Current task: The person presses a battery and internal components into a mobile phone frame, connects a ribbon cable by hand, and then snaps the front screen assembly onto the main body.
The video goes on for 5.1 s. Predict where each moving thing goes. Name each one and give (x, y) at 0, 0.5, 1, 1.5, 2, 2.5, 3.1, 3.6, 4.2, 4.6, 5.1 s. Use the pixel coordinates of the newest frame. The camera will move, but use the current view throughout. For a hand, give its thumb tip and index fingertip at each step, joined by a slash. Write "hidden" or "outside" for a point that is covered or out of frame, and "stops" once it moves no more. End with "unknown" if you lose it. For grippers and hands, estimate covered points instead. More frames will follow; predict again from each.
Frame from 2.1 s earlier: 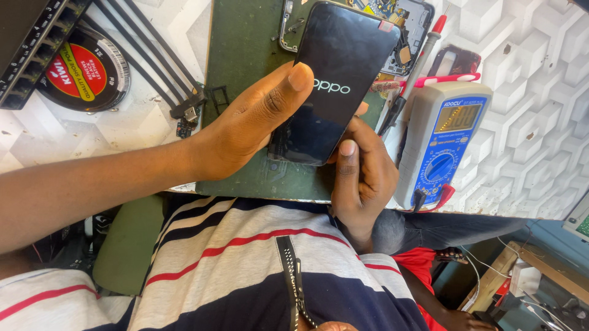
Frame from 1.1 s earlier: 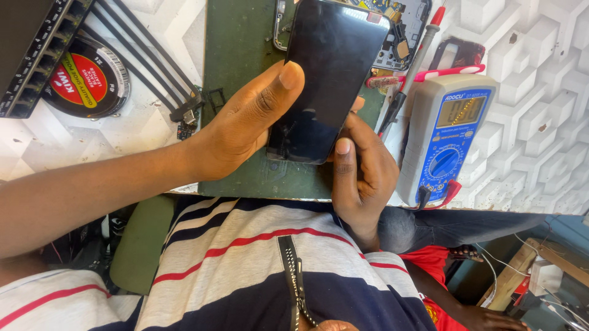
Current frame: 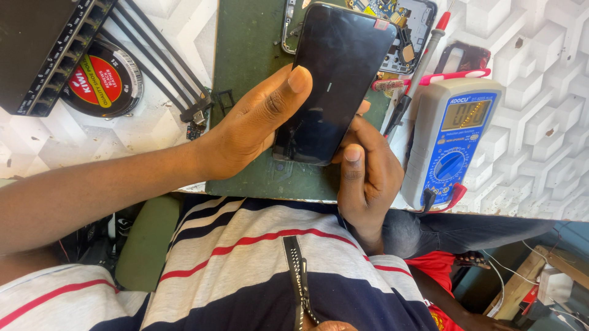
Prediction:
left hand: (290, 82)/(349, 91) (318, 119)/(348, 84) (299, 136)/(346, 84) (302, 122)/(341, 81) (317, 123)/(344, 87) (301, 118)/(341, 79) (315, 122)/(344, 86) (325, 132)/(345, 86) (322, 115)/(346, 94) (308, 117)/(343, 86) (317, 122)/(345, 87)
right hand: (353, 146)/(349, 119) (336, 145)/(348, 121) (335, 144)/(347, 121) stops

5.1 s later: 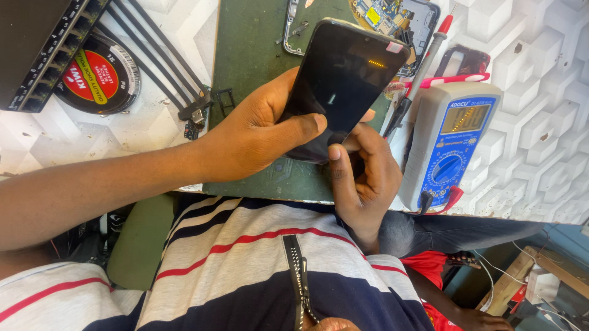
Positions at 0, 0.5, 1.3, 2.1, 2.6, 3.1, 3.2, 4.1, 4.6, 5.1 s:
left hand: (322, 122)/(350, 87) (328, 131)/(350, 87) (305, 121)/(349, 88) (323, 125)/(350, 89) (300, 119)/(347, 88) (318, 122)/(346, 86) (321, 124)/(346, 86) (300, 119)/(346, 86) (310, 122)/(347, 86) (327, 131)/(347, 87)

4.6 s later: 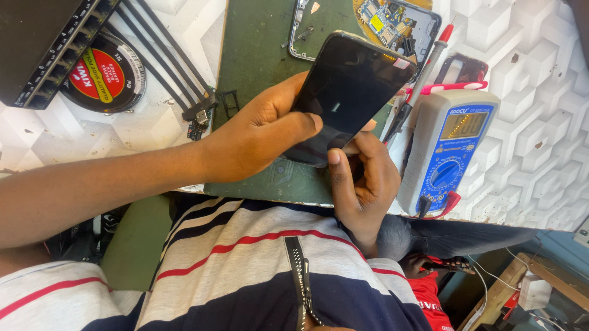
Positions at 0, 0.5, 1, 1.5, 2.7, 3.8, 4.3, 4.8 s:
left hand: (317, 125)/(352, 90) (333, 134)/(353, 91) (326, 127)/(355, 92) (316, 122)/(361, 92) (336, 132)/(359, 90) (329, 124)/(357, 88) (326, 123)/(358, 89) (315, 123)/(358, 91)

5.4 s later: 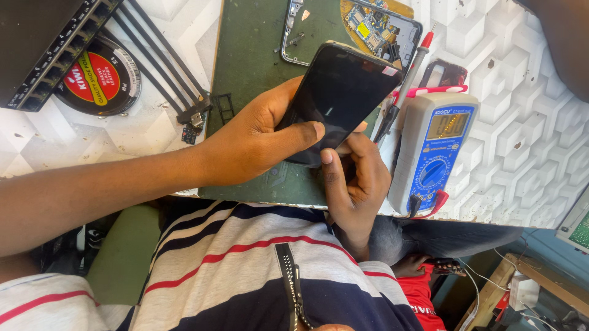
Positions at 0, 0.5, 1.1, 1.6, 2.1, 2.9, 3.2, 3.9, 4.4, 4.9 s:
left hand: (321, 130)/(346, 96) (318, 130)/(347, 96) (309, 131)/(346, 98) (325, 131)/(344, 100) (325, 132)/(346, 98) (317, 127)/(349, 95) (324, 130)/(345, 95) (318, 129)/(348, 96) (312, 128)/(351, 101) (330, 131)/(350, 99)

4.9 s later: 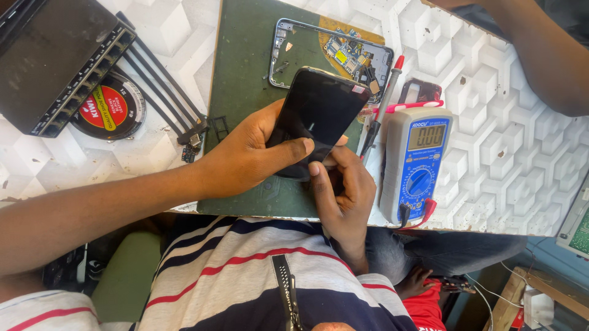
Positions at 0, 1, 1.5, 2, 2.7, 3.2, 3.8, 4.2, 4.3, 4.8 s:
black OPPO smartphone: (315, 123) (313, 125) (313, 124) (314, 129) (310, 112) (312, 115) stops
left hand: (311, 146)/(328, 119) (293, 144)/(330, 119) (306, 140)/(334, 118) (307, 147)/(333, 121) (291, 109)/(328, 103) (272, 95)/(330, 107) (281, 99)/(328, 110) (279, 104)/(318, 118) (277, 105)/(322, 114) (280, 105)/(324, 114)
right hand: (313, 165)/(320, 149) (317, 166)/(326, 148) (320, 166)/(331, 148) (323, 168)/(332, 153) (343, 175)/(357, 153) (313, 189)/(316, 171) (310, 199)/(311, 185) (317, 197)/(329, 172) (311, 200)/(318, 181) (301, 205)/(304, 192)

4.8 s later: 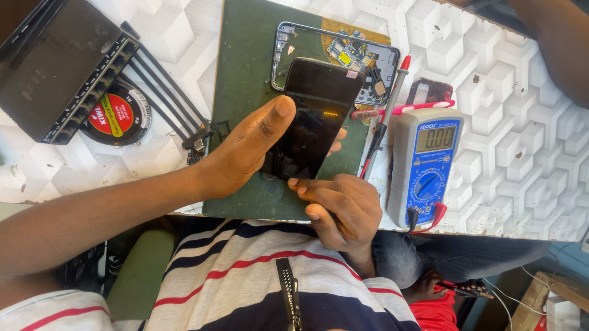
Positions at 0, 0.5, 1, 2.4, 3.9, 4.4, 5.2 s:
left hand: (278, 106)/(326, 115) (277, 106)/(327, 114) (268, 98)/(323, 107) (271, 104)/(323, 113) (278, 117)/(294, 141) stops
right hand: (305, 205)/(308, 193) (320, 199)/(329, 174) (335, 206)/(339, 189) (322, 194)/(355, 171) (315, 198)/(341, 165) (315, 197)/(340, 164) (316, 200)/(338, 169)

